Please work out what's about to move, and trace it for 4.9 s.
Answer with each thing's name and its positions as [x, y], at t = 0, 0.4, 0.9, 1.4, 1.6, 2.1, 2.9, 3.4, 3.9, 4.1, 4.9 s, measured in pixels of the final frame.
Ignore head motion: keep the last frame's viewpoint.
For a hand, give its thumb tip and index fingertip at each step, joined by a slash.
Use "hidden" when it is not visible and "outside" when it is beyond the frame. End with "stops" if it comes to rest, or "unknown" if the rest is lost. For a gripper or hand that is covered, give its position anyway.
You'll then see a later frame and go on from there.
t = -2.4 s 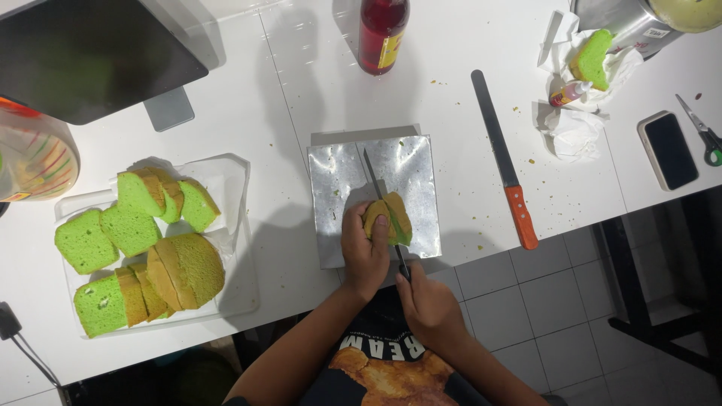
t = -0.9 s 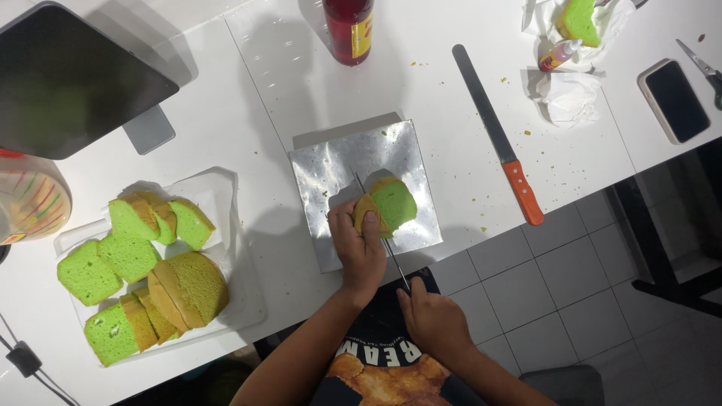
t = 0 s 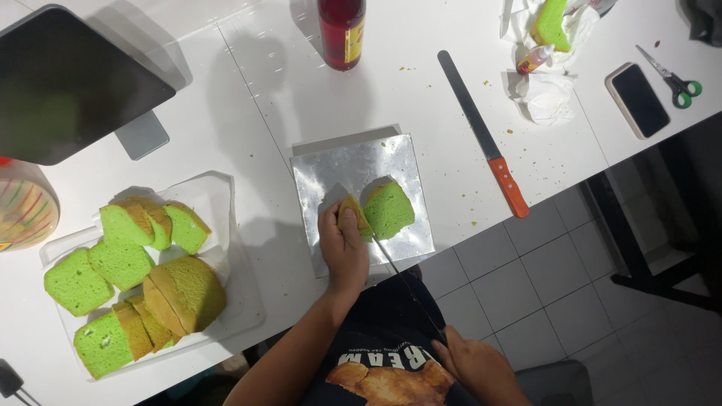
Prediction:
black-handled serrated knife: [408, 289] [415, 162] [348, 179] [235, 194] [35, 220] [21, 199] [462, 195] [446, 199] [409, 204] [391, 211] [381, 225]
small green cake wedge: [353, 219] [340, 231] [274, 324] outside outside outside [365, 221] [373, 218] [376, 214] [372, 214] [372, 228]
green cake slice: [389, 210] [389, 210] [398, 227] [325, 238] [172, 245] [134, 245] stops
left hand: [343, 212]/[348, 203] [314, 226]/[329, 217] [243, 340]/[255, 311] outside outside outside [351, 201]/[362, 205] [369, 217]/[366, 199] [370, 216]/[362, 201] [368, 214]/[359, 199] [355, 210]/[360, 216]
right hand: [435, 348]/[447, 340] [420, 236]/[436, 231] [388, 243]/[389, 210] [307, 260]/[312, 233] [152, 277]/[151, 246] [118, 265]/[116, 232] [460, 263]/[481, 267] [457, 252]/[463, 266] [444, 267]/[449, 268] [422, 272]/[422, 268] [406, 289]/[412, 293]

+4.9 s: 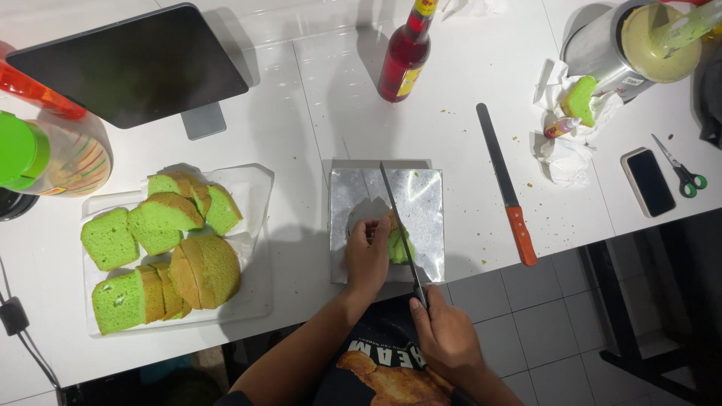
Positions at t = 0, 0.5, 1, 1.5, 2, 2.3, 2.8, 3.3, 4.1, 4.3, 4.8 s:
black-handled serrated knife: [404, 239] [433, 226] [435, 221] [421, 226] [400, 233] [400, 236] [381, 194] [390, 219] [385, 211] [377, 192] [387, 225]
small green cake wedge: [396, 239] [387, 237] [388, 226] [389, 211] [385, 209] [383, 209] [380, 210] [379, 209] [381, 211] [380, 211] [373, 210]
left hand: [385, 220]/[387, 227] [359, 214]/[390, 212] [376, 213]/[388, 210] [388, 220]/[382, 195] [381, 210]/[377, 196] [380, 206]/[386, 198] [378, 205]/[387, 209] [377, 204]/[388, 212] [384, 206]/[385, 199] [385, 204]/[384, 198] [374, 207]/[378, 202]
right hand: [417, 301]/[419, 307] [440, 292]/[447, 307] [446, 286]/[445, 294] [439, 288]/[438, 295] [417, 292]/[423, 294] [416, 293]/[423, 296] [396, 251]/[406, 258] [400, 273]/[410, 277] [397, 263]/[408, 270] [393, 247]/[400, 251] [403, 271]/[413, 275]

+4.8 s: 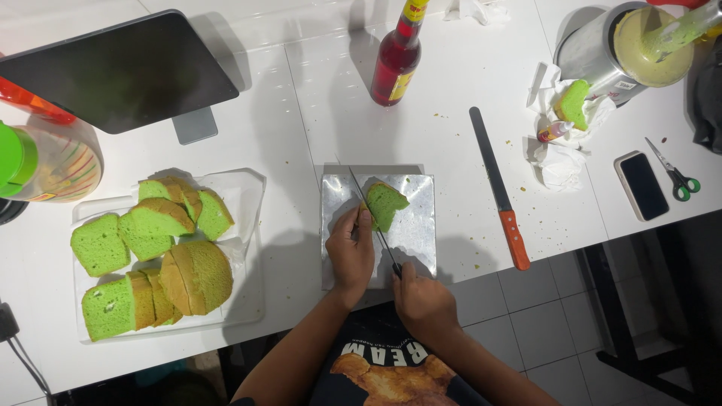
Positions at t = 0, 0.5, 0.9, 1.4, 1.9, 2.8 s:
black-handled serrated knife: [379, 231] [375, 219] [367, 206] [393, 249] [470, 282] [504, 199]
right hand: [394, 277]/[405, 281] [390, 268]/[402, 269] [386, 256]/[397, 256] [414, 295]/[422, 290] [493, 334]/[496, 339] [526, 248]/[526, 254]

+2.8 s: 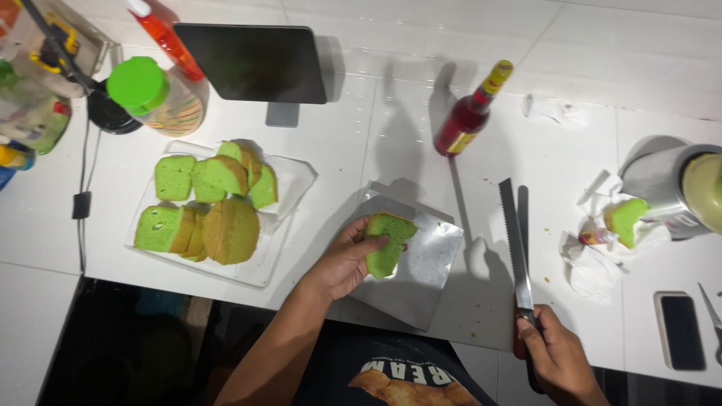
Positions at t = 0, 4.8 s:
black-handled serrated knife: [520, 271] [434, 245]
right hand: [525, 324]/[524, 331] outside

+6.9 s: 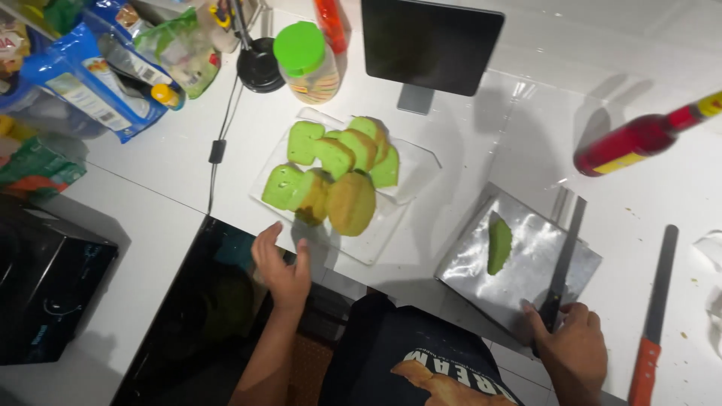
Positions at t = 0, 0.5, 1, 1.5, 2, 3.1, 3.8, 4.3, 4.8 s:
black-handled serrated knife: [563, 265] [581, 271] [526, 198] [490, 164] [471, 201] [572, 276] [570, 214] [611, 313] [552, 318]
thin green cake slice: [499, 244] [499, 244] [496, 242] [435, 228] [340, 208] stops
large brown-crusted cake chunk: [351, 203] [354, 193] [355, 208] [255, 239] [352, 248] [506, 323] [535, 270] [539, 268] [545, 273]
left hand: [302, 241]/[285, 225] [370, 210]/[338, 180] [360, 225]/[340, 194] [246, 247]/[235, 217] [344, 264]/[332, 225] [496, 279]/[509, 296] [545, 256]/[527, 230] [579, 264]/[557, 257] [568, 257]/[549, 267]
right hand: [529, 308]/[567, 312] [551, 319]/[552, 327] [473, 245]/[504, 250] [420, 221]/[434, 229] [367, 270]/[385, 281] [548, 360]/[578, 352] [555, 266]/[584, 277] [582, 347]/[571, 354] [534, 368]/[515, 365]

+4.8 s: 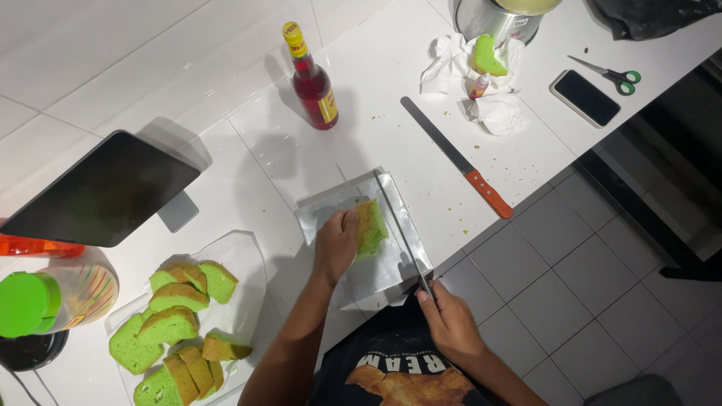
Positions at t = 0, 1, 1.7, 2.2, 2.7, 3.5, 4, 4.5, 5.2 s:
black-handled serrated knife: [406, 242] [391, 262] [379, 238] [377, 228] [389, 253] [378, 234] [388, 253] [381, 246] [395, 275]
left hand: [354, 212]/[359, 226] [368, 209]/[367, 212] [362, 210]/[366, 220] stops
right hand: [422, 297]/[417, 305] [400, 304]/[406, 314] [389, 277]/[395, 284] [392, 277]/[394, 272] [404, 299]/[410, 305] [386, 271]/[394, 267] [404, 309]/[405, 276] [396, 297]/[394, 264] [422, 344]/[413, 301]

